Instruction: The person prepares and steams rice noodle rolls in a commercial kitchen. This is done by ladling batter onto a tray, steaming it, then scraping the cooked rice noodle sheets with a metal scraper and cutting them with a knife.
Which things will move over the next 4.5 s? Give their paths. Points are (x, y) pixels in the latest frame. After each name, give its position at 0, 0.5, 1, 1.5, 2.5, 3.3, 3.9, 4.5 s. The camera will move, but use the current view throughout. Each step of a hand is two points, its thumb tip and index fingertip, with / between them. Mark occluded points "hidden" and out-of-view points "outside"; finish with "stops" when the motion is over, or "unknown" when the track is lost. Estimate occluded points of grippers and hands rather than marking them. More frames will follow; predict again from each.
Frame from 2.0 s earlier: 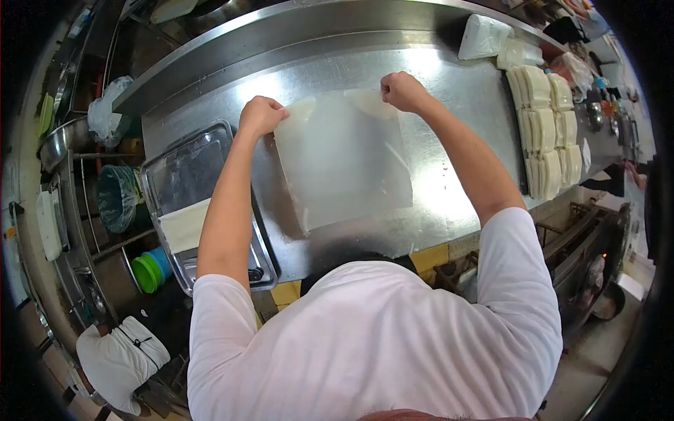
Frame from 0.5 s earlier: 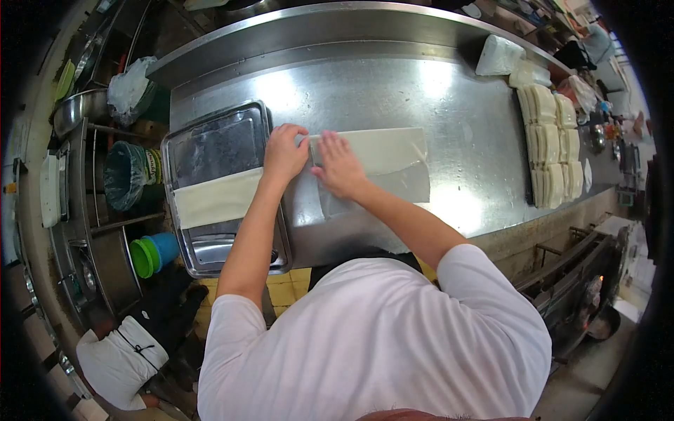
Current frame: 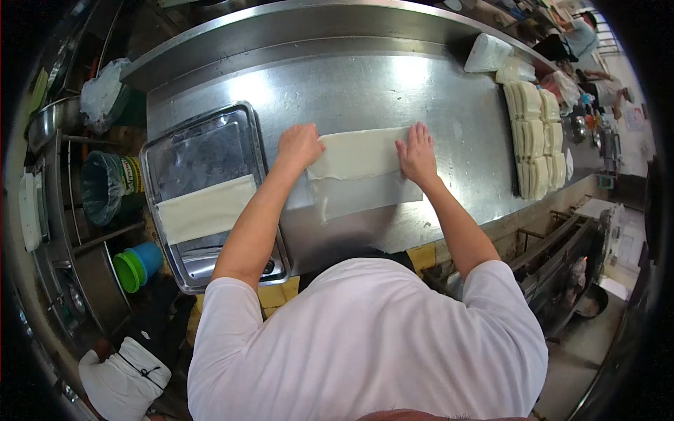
large rice noodle sheet: (362, 163) (364, 166) (366, 165) (375, 182) (371, 204) (389, 205) (511, 253) (281, 244)
left hand: (321, 146)/(313, 140) (322, 147)/(316, 146) (321, 150)/(315, 146) (318, 191)/(314, 183) (316, 208)/(308, 198) (350, 200)/(336, 202) (543, 240)/(530, 233) (205, 243)/(202, 244)
right hand: (399, 142)/(414, 124) (388, 141)/(379, 140) (421, 136)/(419, 136) (439, 171)/(435, 168) (323, 203)/(324, 192) (437, 249)/(436, 240) (444, 223)/(440, 214) (343, 230)/(336, 223)

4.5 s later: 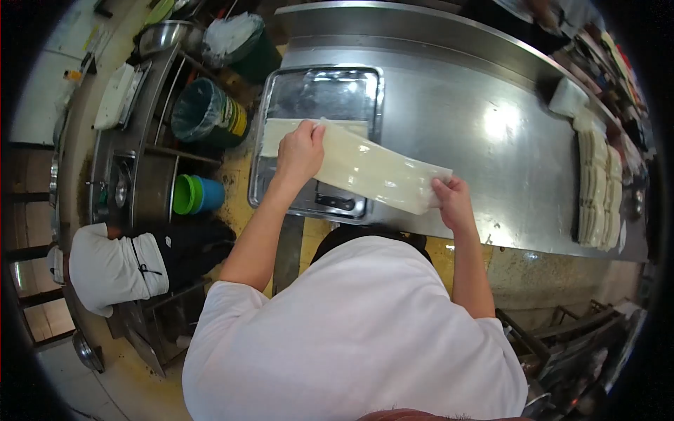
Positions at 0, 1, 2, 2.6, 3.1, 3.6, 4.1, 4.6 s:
large rice noodle sheet: (377, 171) (311, 137) stops
black-handled cleaver: (329, 199) (329, 199) (316, 190) (303, 183) (332, 144) (328, 147) stops
left hand: (322, 126)/(315, 132) (263, 116)/(263, 120) (268, 157)/(265, 149) (248, 155)/(247, 148) (238, 127)/(240, 124) (241, 119)/(243, 117) (268, 96)/(271, 94) (261, 72)/(264, 71)
right hand: (433, 181)/(428, 175) (354, 126)/(352, 125) (324, 194)/(327, 183) (309, 206)/(317, 197) (302, 151)/(296, 171) stops

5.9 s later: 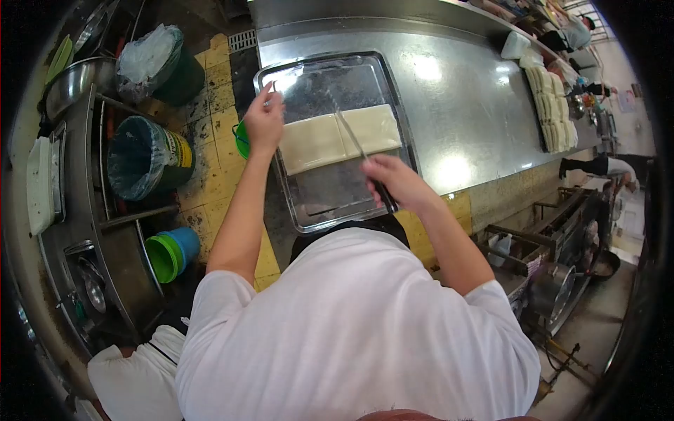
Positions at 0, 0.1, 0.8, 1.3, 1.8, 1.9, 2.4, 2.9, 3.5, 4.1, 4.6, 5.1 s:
folded rice noodle piece: (372, 129) (372, 129) (380, 130) (381, 128) (376, 131) (376, 132) (387, 155) (417, 177) (423, 191) (422, 189) (430, 194) (492, 207)
folded rice noodle piece: (313, 144) (313, 144) (313, 144) (313, 144) (313, 144) (313, 144) (313, 144) (313, 145) (313, 145) (313, 146) (314, 149) (330, 157)
black-handled cleaver: (356, 145) (351, 148) (336, 199) stops
left hand: (279, 93)/(273, 84) (263, 106)/(258, 97) (272, 153)/(264, 150) (268, 155)/(260, 152) (269, 157)/(263, 155) (270, 155)/(264, 154) (312, 129)/(303, 121) (315, 138)/(304, 129) (320, 141)/(312, 137) (314, 141)/(315, 140) (313, 146)/(315, 144) (333, 153)/(333, 149)
right hand: (364, 164)/(364, 174) (370, 184)/(370, 183) (361, 113)/(361, 101) (357, 135)/(357, 124) (371, 132)/(357, 133) (373, 134)/(358, 133) (392, 154)/(377, 147) (423, 179)/(410, 166) (421, 188)/(408, 175) (418, 185)/(405, 174) (425, 190)/(412, 177) (478, 201)/(466, 187)

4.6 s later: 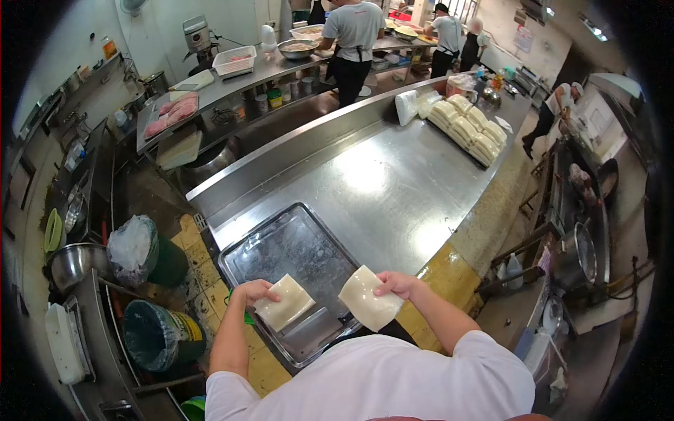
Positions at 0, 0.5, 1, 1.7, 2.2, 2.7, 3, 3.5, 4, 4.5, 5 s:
folded rice noodle piece: (371, 299) (420, 277) (496, 252) (526, 204) (522, 163) (523, 149) (516, 137) (498, 128) (470, 124) (466, 128) (469, 123)
folded rice noodle piece: (283, 302) (293, 305) (394, 235) (474, 149) (485, 115) (474, 116) (475, 116) (480, 112) stops
left hand: (279, 300)/(282, 299) (292, 302)/(293, 298) (398, 230)/(393, 229) (476, 144)/(474, 145) (488, 111)/(486, 112) (477, 111)/(473, 111) (475, 109)/(467, 106) (493, 124)/(490, 126) (469, 122)/(468, 125) stops
right hand: (375, 294)/(363, 289) (429, 272)/(415, 267) (504, 248)/(494, 242) (532, 200)/(525, 199) (527, 159)/(521, 159) (526, 145)/(520, 146) (520, 133)/(513, 134) (502, 121)/(495, 123) (469, 116)/(462, 116) (469, 121)/(467, 124) (474, 117)/(470, 118)

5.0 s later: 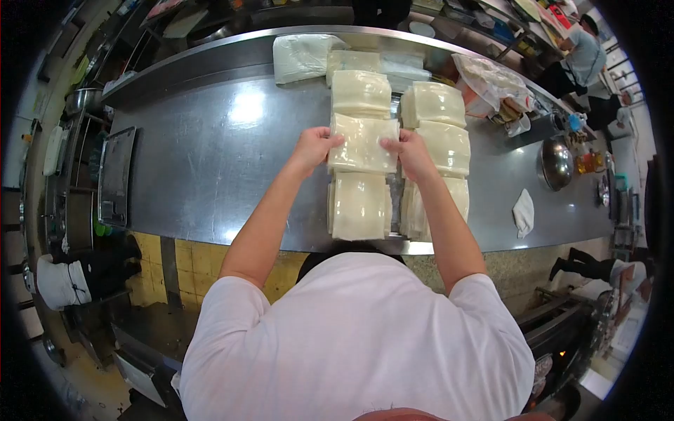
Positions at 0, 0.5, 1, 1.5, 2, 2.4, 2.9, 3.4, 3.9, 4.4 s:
left hand: (343, 138)/(342, 140) (341, 138)/(339, 139) (340, 136)/(330, 125) (432, 143)/(426, 146) (438, 141)/(432, 135) (441, 147)/(435, 139) (432, 147)/(422, 137) (394, 201)/(389, 188) (242, 273)/(240, 265) (176, 331)/(176, 327)
right hand: (381, 141)/(378, 137) (381, 136)/(381, 135) (432, 132)/(433, 125) (464, 147)/(464, 148) (463, 145)/(466, 145) (465, 149)/(468, 148) (462, 148)/(466, 147) (474, 189)/(476, 182) (278, 268)/(278, 257) (190, 309)/(189, 304)

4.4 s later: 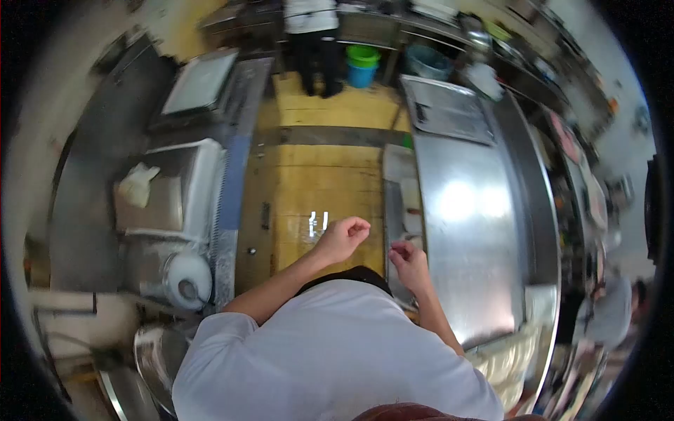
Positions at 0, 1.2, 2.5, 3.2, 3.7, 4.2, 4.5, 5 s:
steel batter pot: (160, 363) (160, 363) (160, 363) (160, 363) (160, 363) (160, 363) (185, 385) (189, 383)
long-handled metal ladle: hidden hidden outside outside outside (213, 415) (183, 390) (185, 340)
left hand: (367, 232)/(367, 228) (236, 144)/(234, 146) (238, 173)/(239, 181) (355, 321)/(322, 315) (352, 342)/(337, 342) (290, 372)/(288, 369) (228, 389)/(231, 397) (221, 377)/(223, 382)
right hand: (392, 253)/(394, 248) (238, 107)/(236, 108) (205, 140)/(211, 145) (436, 332)/(416, 343) outside outside (152, 416)/(145, 418) (165, 343)/(158, 339)

